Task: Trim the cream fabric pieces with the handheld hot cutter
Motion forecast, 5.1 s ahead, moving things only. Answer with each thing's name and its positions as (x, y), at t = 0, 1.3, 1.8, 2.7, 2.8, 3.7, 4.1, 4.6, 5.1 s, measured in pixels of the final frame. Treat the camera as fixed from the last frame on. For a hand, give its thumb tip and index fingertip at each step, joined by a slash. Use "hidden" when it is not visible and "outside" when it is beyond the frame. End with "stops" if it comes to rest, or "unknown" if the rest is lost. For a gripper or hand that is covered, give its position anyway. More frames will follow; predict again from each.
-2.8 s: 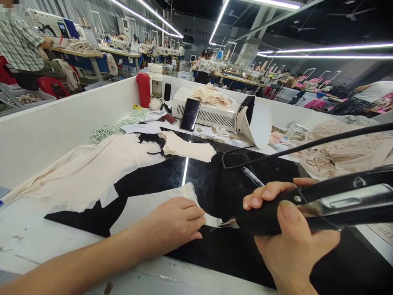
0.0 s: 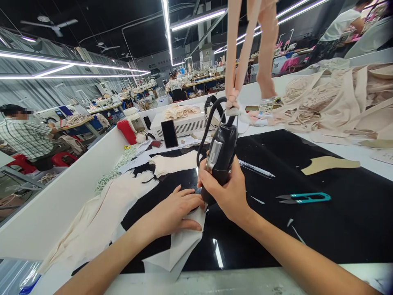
black handheld hot cutter: (219, 160) (231, 167) (233, 165) (248, 179) (247, 182) (205, 152) (204, 154) (210, 155) (210, 159)
thin cream fabric piece with curved edge: (184, 241) (186, 237) (192, 229) (189, 236) (190, 237) (195, 238) stops
left hand: (200, 232)/(206, 214) (195, 221)/(196, 213) (172, 233)/(190, 240) (184, 217)/(194, 216) (184, 218)/(194, 216) (188, 219)/(199, 216) (189, 220)/(200, 216) (186, 221)/(199, 218) (187, 222)/(198, 220)
right hand: (197, 170)/(211, 165) (200, 176)/(215, 167) (199, 177)/(216, 166) (216, 195)/(225, 176) (218, 196)/(227, 177) (181, 164)/(197, 152) (180, 166)/(196, 154) (185, 166)/(201, 155) (185, 170)/(200, 157)

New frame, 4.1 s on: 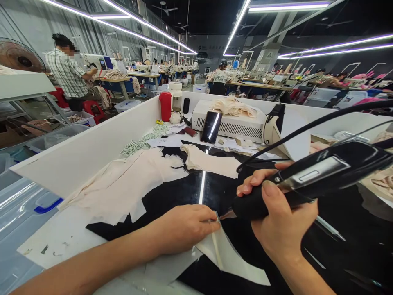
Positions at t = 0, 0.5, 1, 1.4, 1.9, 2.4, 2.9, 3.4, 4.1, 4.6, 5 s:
black handheld hot cutter: (309, 178) (326, 186) (319, 191) (343, 197) (329, 201) (357, 218) outside outside outside outside outside
thin cream fabric piece with curved edge: (210, 250) (207, 249) (207, 249) (207, 248) (210, 252) (210, 253) (213, 249) (199, 228) stops
left hand: (208, 227)/(220, 228) (204, 226)/(219, 230) (205, 227)/(218, 232) (208, 228)/(218, 234) (211, 239)/(219, 245) (212, 243)/(223, 247) (210, 241)/(224, 247) (219, 260)/(229, 262) (222, 266)/(233, 263) (226, 268)/(233, 262) (223, 269)/(232, 259)
right hand: (252, 175)/(276, 169) (266, 181)/(289, 174) (262, 184)/(284, 176) (275, 188)/(298, 181) (270, 196)/(286, 184) (283, 204)/(306, 192) (327, 226)/(345, 209) (352, 264)/(368, 243) (310, 230)/(329, 214) (310, 228)/(331, 214) (319, 227)/(343, 212)

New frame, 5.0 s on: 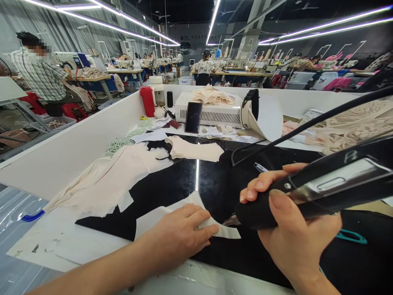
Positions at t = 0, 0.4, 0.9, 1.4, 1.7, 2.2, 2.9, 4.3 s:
black handheld hot cutter: (322, 187) (328, 198) (328, 200) (327, 196) (318, 184) (309, 176) (289, 166) (288, 154)
thin cream fabric piece with curved edge: (186, 208) (185, 205) (185, 205) (184, 206) (186, 207) (186, 207) (185, 207) (191, 229)
left hand: (209, 240)/(216, 231) (209, 238)/(214, 228) (206, 239)/(214, 227) (209, 247)/(214, 230) (212, 249)/(217, 233) (214, 250)/(219, 233) (215, 250)/(220, 231) (211, 208)/(196, 205)
right hand: (263, 184)/(284, 171) (268, 190)/(289, 176) (267, 191)/(287, 179) (264, 187)/(288, 174) (259, 181)/(279, 169) (252, 176)/(273, 165) (237, 169)/(259, 160) (265, 187)/(258, 190)

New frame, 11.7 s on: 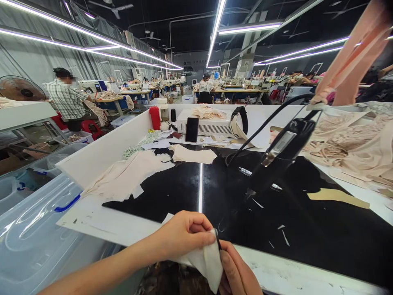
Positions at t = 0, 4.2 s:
thin cream fabric piece with curved edge: (203, 256) (183, 185)
left hand: (219, 242)/(210, 242) (182, 163)/(179, 174)

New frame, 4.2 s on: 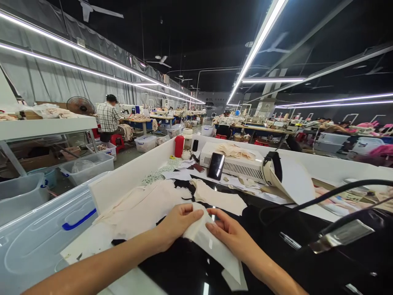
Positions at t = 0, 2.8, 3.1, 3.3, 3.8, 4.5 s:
thin cream fabric piece with curved edge: (209, 239) (192, 261) (190, 261) (193, 247) (209, 254) (209, 261)
left hand: (211, 210)/(202, 220) (208, 238)/(200, 241) (203, 231)/(194, 240) (204, 225)/(201, 234) outside/(214, 276) (207, 294)/(212, 286)

